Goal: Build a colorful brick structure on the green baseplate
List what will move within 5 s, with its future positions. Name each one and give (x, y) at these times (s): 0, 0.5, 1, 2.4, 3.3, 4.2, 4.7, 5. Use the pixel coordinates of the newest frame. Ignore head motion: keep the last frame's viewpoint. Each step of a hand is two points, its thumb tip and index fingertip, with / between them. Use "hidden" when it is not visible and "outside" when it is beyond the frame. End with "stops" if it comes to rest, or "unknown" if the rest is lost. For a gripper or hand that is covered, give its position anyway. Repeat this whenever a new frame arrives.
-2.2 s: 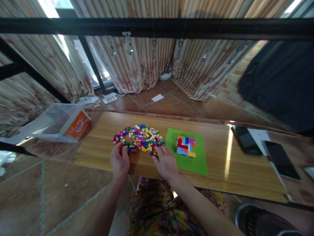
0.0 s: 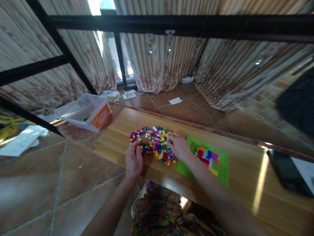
small white brick: hidden hidden (170, 134) hidden (218, 157) stops

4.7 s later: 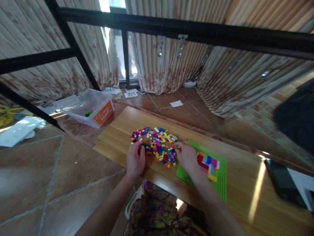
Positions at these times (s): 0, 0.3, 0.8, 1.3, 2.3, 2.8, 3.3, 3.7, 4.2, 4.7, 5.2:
long blue brick: hidden hidden hidden hidden hidden hidden (191, 162) (219, 167) (215, 163) stops
right hand: (177, 149)/(173, 147) (179, 150)/(173, 149) (156, 150)/(156, 147) (162, 149)/(160, 148) (165, 150)/(163, 150) (164, 148)/(162, 149) (190, 164)/(187, 161) (223, 170)/(218, 168) (218, 164)/(213, 163) stops

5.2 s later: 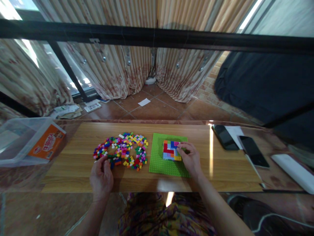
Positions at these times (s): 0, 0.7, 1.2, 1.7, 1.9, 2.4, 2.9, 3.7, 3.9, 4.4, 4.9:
yellow brick: hidden hidden hidden hidden hidden hidden hidden hidden hidden (172, 155) (175, 149)
left hand: (107, 162)/(108, 156) (107, 162)/(108, 157) (105, 163)/(107, 158) (98, 167)/(104, 160) (106, 165)/(107, 159) (109, 165)/(109, 159) (109, 165)/(109, 159) (110, 163)/(109, 158) stops
right hand: (178, 148)/(178, 147) (177, 144)/(178, 142) (177, 146)/(179, 144) (175, 148)/(177, 143) (142, 163)/(140, 158) (125, 160)/(123, 156) (138, 144)/(138, 144) (135, 145)/(135, 144) (135, 145)/(134, 144) (170, 155)/(167, 155) (179, 150)/(177, 150)

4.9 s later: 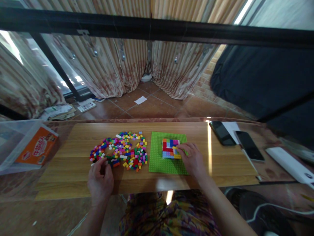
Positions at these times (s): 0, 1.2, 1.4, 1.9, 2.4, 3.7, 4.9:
right hand: (178, 148)/(176, 149) (173, 147)/(171, 148) (172, 147)/(170, 148) (178, 146)/(177, 143) (176, 144)/(176, 140) (183, 140)/(181, 136) (118, 137)/(119, 137)

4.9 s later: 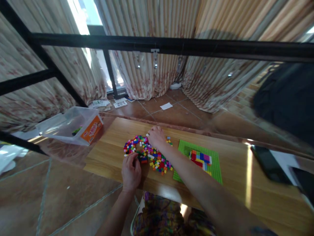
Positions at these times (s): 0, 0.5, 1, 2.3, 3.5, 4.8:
long white brick: (148, 135) (148, 133) (213, 166) (209, 161) (212, 164) (212, 164)
right hand: (149, 136)/(148, 136) (151, 134)/(148, 134) (214, 168)/(209, 164) (209, 161)/(210, 160) (224, 164)/(220, 164) (212, 173)/(215, 164)

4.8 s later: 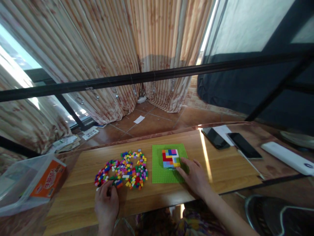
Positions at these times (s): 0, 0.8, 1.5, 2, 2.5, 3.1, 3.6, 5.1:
small blue brick: hidden hidden hidden hidden hidden (130, 182) (146, 185) (112, 204)
orange brick: hidden hidden hidden hidden hidden (133, 179) (148, 182) hidden
left hand: (112, 187)/(113, 183) (113, 188)/(115, 184) (113, 189)/(115, 184) (111, 190)/(115, 184) (110, 190)/(114, 184) (124, 188)/(125, 182) (145, 184)/(148, 183) (112, 203)/(112, 199)
right hand: (178, 167)/(179, 157) (160, 164)/(160, 155) (124, 184)/(124, 179) (123, 186)/(121, 184) (118, 186)/(120, 186) (133, 179)/(132, 184) (148, 183)/(145, 184) (133, 176)/(133, 177)

